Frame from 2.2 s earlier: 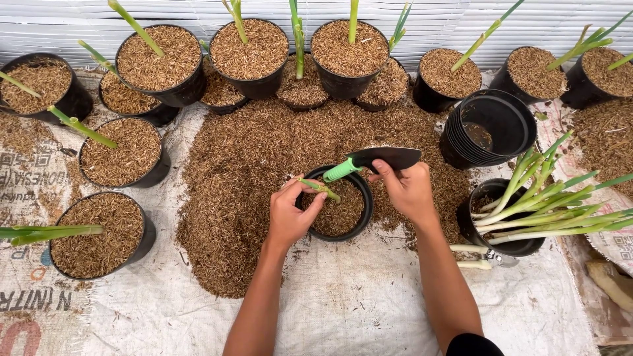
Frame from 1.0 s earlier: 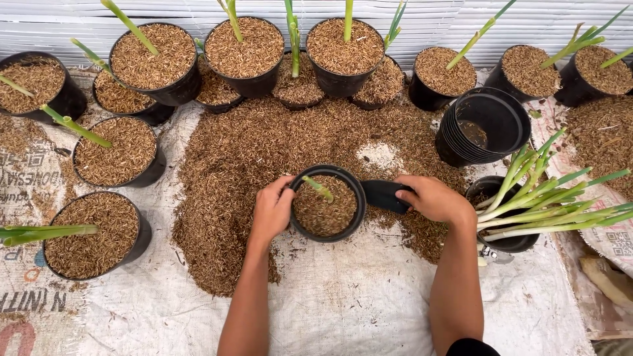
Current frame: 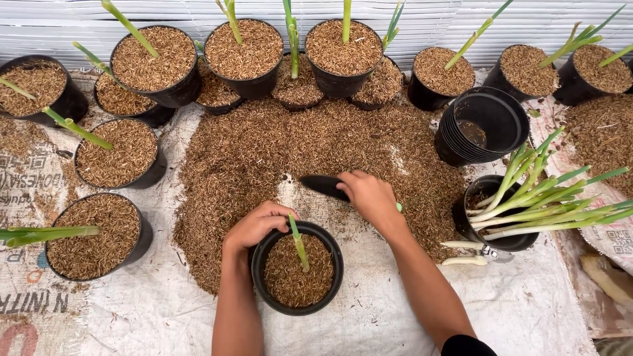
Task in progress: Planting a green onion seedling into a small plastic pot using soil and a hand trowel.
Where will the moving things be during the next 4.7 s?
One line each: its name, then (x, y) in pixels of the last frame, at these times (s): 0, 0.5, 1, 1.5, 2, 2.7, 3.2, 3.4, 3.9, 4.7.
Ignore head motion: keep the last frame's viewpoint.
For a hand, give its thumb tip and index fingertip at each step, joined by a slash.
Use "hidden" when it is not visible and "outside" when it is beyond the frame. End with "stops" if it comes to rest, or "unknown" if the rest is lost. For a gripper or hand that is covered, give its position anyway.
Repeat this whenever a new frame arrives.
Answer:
black plastic pot with green onion seedling: (298, 268) (322, 206) (329, 205) (330, 204) (332, 207) (331, 206) (331, 204) (331, 204) (328, 200) (325, 197)
black hand trowel with green handle: (346, 191) (382, 172) (407, 180) (399, 168) (389, 173) (409, 183) (394, 169) (397, 168) (377, 171) (375, 174)
left hand: (284, 231)/(296, 233) (291, 196)/(302, 189) (299, 195)/(308, 184) (296, 190)/(305, 177) (295, 200)/(304, 181) (297, 202)/(301, 184) (297, 204)/(296, 188) (295, 193)/(299, 182) (292, 189)/(295, 178) (292, 194)/(294, 179)
right hand: (338, 186)/(339, 181) (380, 163)/(377, 158) (412, 176)/(407, 166) (394, 159)/(393, 150) (389, 166)/(382, 154) (414, 175)/(408, 166) (390, 162)/(387, 154) (398, 157)/(392, 148) (381, 164)/(374, 150) (374, 167)/(367, 157)

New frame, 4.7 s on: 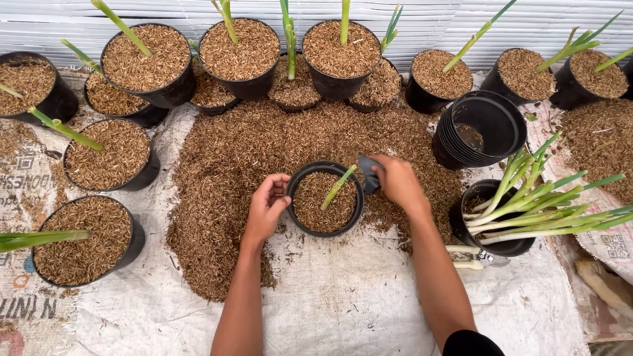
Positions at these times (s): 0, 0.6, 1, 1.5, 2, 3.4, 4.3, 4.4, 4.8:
black hand trowel with green handle: (375, 176) (362, 166) (389, 161) (376, 156) (372, 154) (391, 158) (379, 156) (380, 156) (389, 154)
left hand: (291, 196)/(293, 180) (291, 193)/(296, 177) (295, 188)/(292, 175) (322, 204)/(323, 192) (294, 190)/(295, 172) (292, 191)/(299, 173) stops
right hand: (373, 169)/(367, 159) (369, 161)/(368, 145) (393, 163)/(390, 154) (378, 157)/(378, 152) (375, 154)/(372, 154) (397, 155)/(395, 165) (384, 153)/(383, 156) (384, 152)/(383, 154) (394, 151)/(392, 157)

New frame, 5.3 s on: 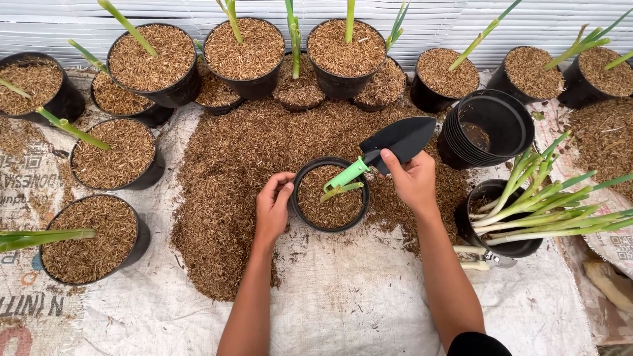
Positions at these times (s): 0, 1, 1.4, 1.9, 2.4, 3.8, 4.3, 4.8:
black hand trowel with green handle: (379, 152) (371, 152) (378, 150) (365, 156) (360, 156) (369, 152) (367, 152) (364, 154)
right hand: (385, 151)/(383, 157) (377, 149)/(376, 152) (386, 146)/(384, 151) (372, 152)/(372, 153) (365, 154)/(366, 153) (379, 150)/(380, 146) (378, 152)/(380, 144) (373, 153)/(375, 147)

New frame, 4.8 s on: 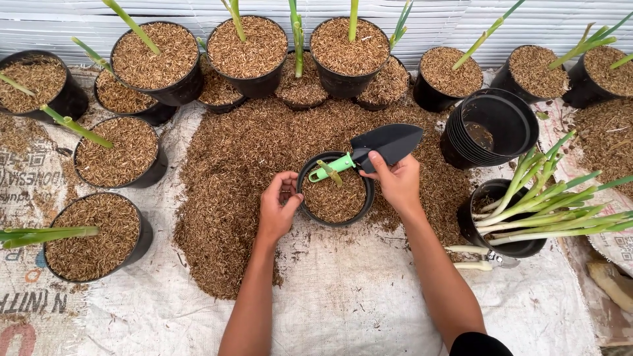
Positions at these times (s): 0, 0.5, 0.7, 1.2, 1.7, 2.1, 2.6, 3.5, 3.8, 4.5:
black plastic pot with green onion seedling: (335, 189) (335, 190) (335, 190) (335, 191) (321, 231) (314, 256) (313, 266) (311, 261) (325, 229) (335, 208)
black hand trowel with green handle: (366, 153) (372, 150) (383, 147) (429, 145) (392, 205) (345, 197) (340, 181) (382, 177) (399, 204) (404, 174)
left hand: (300, 194)/(300, 179) (300, 191)/(302, 173) (300, 188)/(302, 172) (299, 184)/(303, 173) (296, 204)/(307, 195) (306, 214)/(319, 210) (312, 223)/(327, 220) (311, 220)/(326, 216) (305, 199)/(317, 189) (302, 193)/(309, 177)
right hand: (375, 153)/(377, 147) (383, 147)/(383, 144) (390, 142)/(392, 138) (433, 131)/(432, 128) (389, 205)/(386, 205) (346, 193)/(337, 187) (340, 177)/(334, 166) (383, 174)/(374, 165) (398, 199)/(385, 194) (409, 172)/(401, 159)

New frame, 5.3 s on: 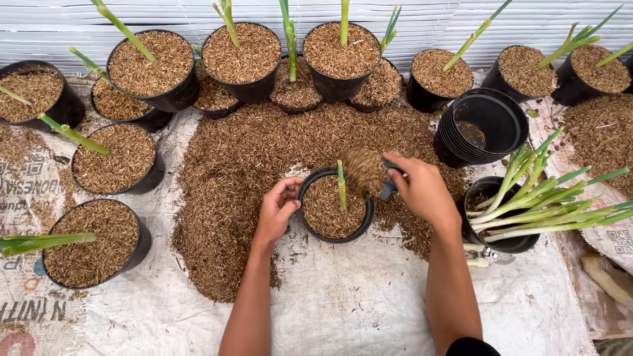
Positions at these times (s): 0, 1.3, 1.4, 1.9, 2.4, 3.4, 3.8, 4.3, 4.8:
black plastic pot with green onion seedling: (335, 206) (336, 204) (338, 204) (326, 198) (283, 177) (339, 207) (337, 205) stops
black hand trowel with green handle: (388, 180) (393, 176) (388, 180) (395, 168) (349, 199) (395, 180) (387, 174) (391, 177) (371, 182)
left hand: (301, 201)/(305, 183) (302, 200)/(306, 180) (302, 197)/(305, 180) (291, 188)/(297, 175) (244, 180)/(245, 164) (302, 203)/(309, 184) (299, 191)/(302, 177) (300, 194)/(303, 182) (301, 197)/(303, 184)
right hand: (393, 170)/(384, 154) (399, 164)/(391, 150) (393, 171)/(382, 155) (394, 159)/(399, 145) (346, 194)/(343, 188) (394, 174)/(393, 167) (386, 167)/(384, 159) (392, 173)/(387, 156) (373, 176)/(363, 163)

